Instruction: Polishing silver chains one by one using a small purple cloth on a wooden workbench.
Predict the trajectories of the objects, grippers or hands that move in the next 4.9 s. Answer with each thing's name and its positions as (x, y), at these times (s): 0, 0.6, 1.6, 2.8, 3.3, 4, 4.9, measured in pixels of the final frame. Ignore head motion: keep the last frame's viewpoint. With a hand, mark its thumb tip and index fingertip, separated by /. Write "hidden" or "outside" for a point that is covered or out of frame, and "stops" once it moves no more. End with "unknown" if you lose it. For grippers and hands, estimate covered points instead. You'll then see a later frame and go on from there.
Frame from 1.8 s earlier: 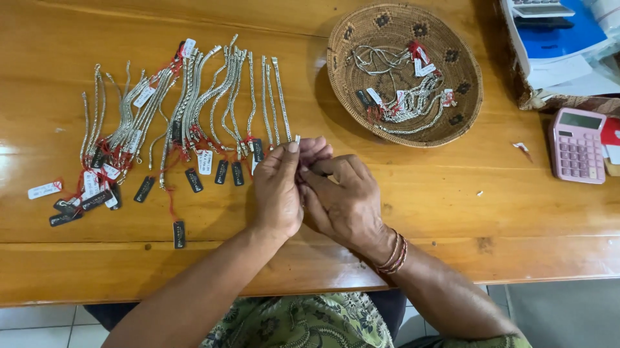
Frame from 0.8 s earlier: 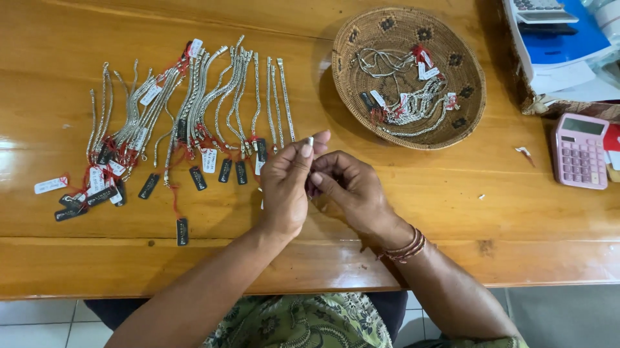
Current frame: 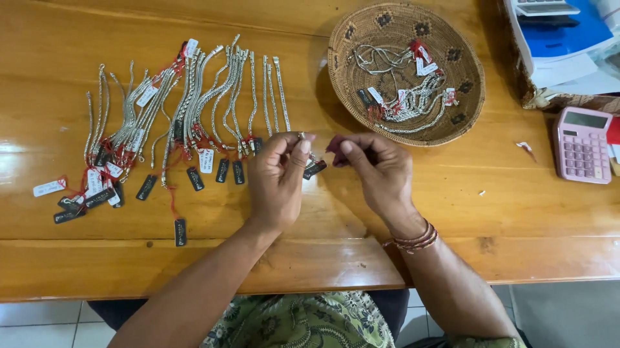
small purple cloth: (338, 151) (328, 150) (325, 190) (312, 196) (306, 194) (320, 190) (331, 179)
silver chain with tags: (304, 148) (319, 153) (320, 163) (314, 171) (313, 172) (321, 170) (312, 180)
left hand: (302, 141)/(312, 146) (321, 152)/(324, 156) (322, 155)/(329, 159) (315, 148)/(319, 155) (315, 152)/(313, 155) (330, 160)/(322, 168) (327, 155)/(311, 163)
right hand: (344, 143)/(338, 141) (327, 157)/(323, 151) (324, 175)/(321, 179) (311, 185)/(310, 190) (308, 189)/(307, 189) (318, 174)/(318, 182) (305, 178)/(308, 180)

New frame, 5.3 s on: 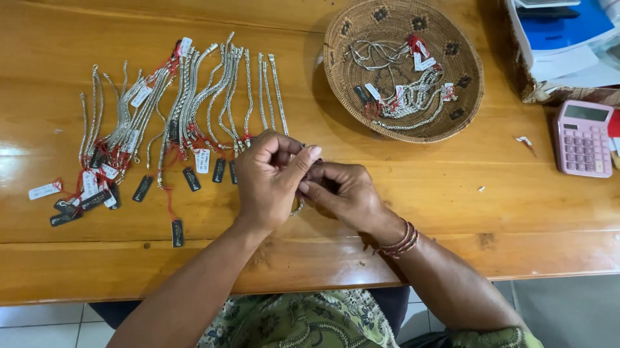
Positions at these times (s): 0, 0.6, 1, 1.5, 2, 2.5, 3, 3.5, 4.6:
small purple cloth: (312, 174) (322, 187) (301, 202) (305, 198) (317, 190) (298, 202) (301, 202) (300, 200) (336, 162)
silver chain with tags: (300, 189) (315, 161) (297, 164) (304, 173) (310, 175) (293, 169) (300, 176) (301, 174) (303, 120)
left hand: (318, 149)/(303, 157) (329, 152)/(330, 167) (288, 130)/(300, 140) (309, 146)/(317, 153) (320, 150)/(319, 161) (294, 140)/(298, 152) (312, 144)/(305, 158) (310, 141)/(302, 158) (279, 66)/(278, 75)
right hand: (303, 183)/(303, 186) (315, 171)/(315, 178) (294, 193)/(296, 196) (303, 190)/(302, 195) (319, 189)/(303, 175) (291, 196)/(287, 194) (296, 196)/(291, 196) (299, 193)/(291, 194) (329, 158)/(325, 154)

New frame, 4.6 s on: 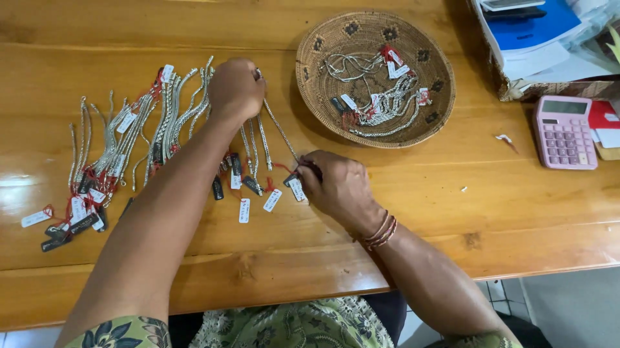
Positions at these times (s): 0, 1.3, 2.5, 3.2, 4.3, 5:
silver chain with tags: (281, 132) (262, 115) (260, 123) stops
left hand: (256, 83)/(255, 92) (283, 174)/(289, 160) (285, 194)/(283, 182) stops
right hand: (304, 168)/(301, 164) (307, 170)/(295, 157) (409, 88)/(405, 86) (406, 95)/(408, 91) (406, 58)/(401, 72) (409, 90)/(417, 85)

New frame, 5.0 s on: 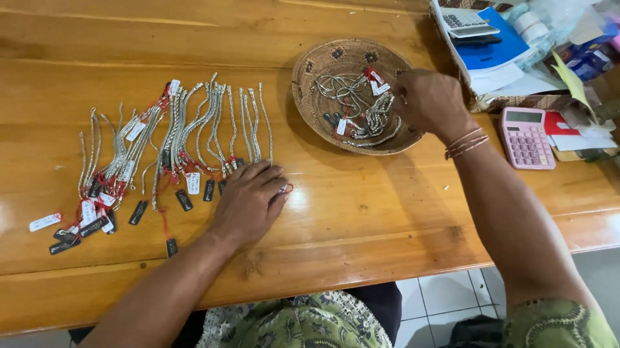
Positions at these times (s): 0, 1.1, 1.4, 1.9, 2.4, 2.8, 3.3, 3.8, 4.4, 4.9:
small purple cloth: hidden hidden hidden hidden hidden (302, 206) (278, 219) (282, 224) (318, 199) (305, 204)
silver chain with tags: (384, 110) (316, 193) (322, 193) (319, 180) (306, 197) (290, 208) (312, 191) (312, 190) (303, 209) (297, 213)
left hand: (289, 195)/(285, 184) (316, 195)/(310, 179) (296, 202)/(297, 215) (280, 200)/(281, 202) (270, 222)/(279, 219) (261, 226)/(258, 227) (265, 233)/(264, 229) (264, 233)/(267, 236) (265, 235)/(266, 241) (264, 237)/(265, 244)
right hand: (395, 102)/(401, 98) (329, 192)/(332, 201) (343, 192)/(352, 189) (362, 162)/(365, 169) (345, 182)/(326, 165) (312, 201)/(308, 200) (284, 225)/(275, 219) (287, 217)/(298, 223) (322, 193)/(336, 203) (313, 200)/(323, 215)

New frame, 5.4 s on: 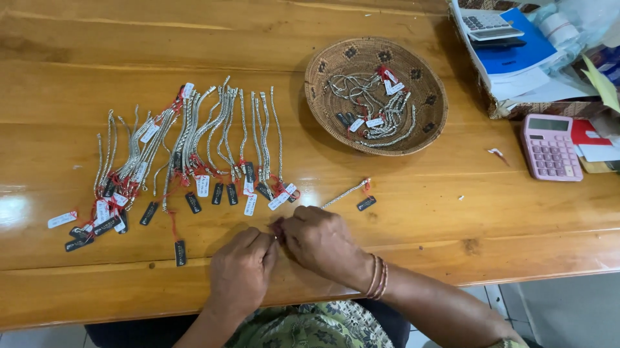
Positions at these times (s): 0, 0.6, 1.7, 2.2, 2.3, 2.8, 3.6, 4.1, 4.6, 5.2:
small purple cloth: (278, 229) (271, 231) (319, 202) (319, 208) (302, 212) (302, 196) (316, 195) (323, 170) (309, 168) (317, 174)
silver chain with tags: (325, 205) (321, 208) (308, 220) (304, 221) (295, 225) (292, 199) (308, 178) (300, 188) (308, 189) (314, 190)
left hand: (273, 241)/(267, 256) (274, 242)/(266, 253) (274, 240)/(270, 246) (272, 236)/(272, 237) (280, 232)/(281, 232) (290, 181)/(296, 177) (308, 174)/(315, 170) (289, 158)/(299, 161) (302, 168)/(310, 176) (310, 169)/(313, 183)
right hand: (280, 227)/(296, 237) (277, 234)/(278, 237) (324, 204)/(321, 209) (324, 207)/(322, 213) (304, 209)/(302, 218) (302, 179)/(295, 197) (311, 171)/(307, 189) (328, 167)/(321, 156) (310, 161)/(305, 164) (321, 157)/(316, 161)

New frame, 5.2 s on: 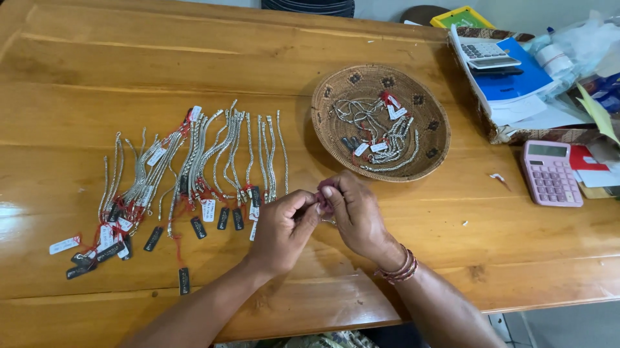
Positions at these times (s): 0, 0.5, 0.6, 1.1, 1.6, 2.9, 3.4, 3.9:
small purple cloth: (325, 201) (324, 198) (327, 197) (331, 198) (346, 187) (326, 204) (323, 211) (339, 196)
silver chain with tags: (323, 218) (319, 213) (321, 212) (324, 212) (320, 217) (311, 209) stops
left hand: (321, 200)/(323, 212) (318, 202)/(321, 212) (322, 203)/(326, 213) (319, 203)/(322, 217) (318, 204)/(322, 210) (317, 208)/(317, 211) (316, 207)/(313, 214) (310, 207)/(310, 213)
right hand: (329, 185)/(324, 188) (326, 192)/(323, 195) (328, 189)/(325, 193) (330, 190)/(323, 196) (346, 178)/(336, 185) (320, 197)/(319, 195) (320, 204)/(320, 199) (337, 184)/(333, 181)

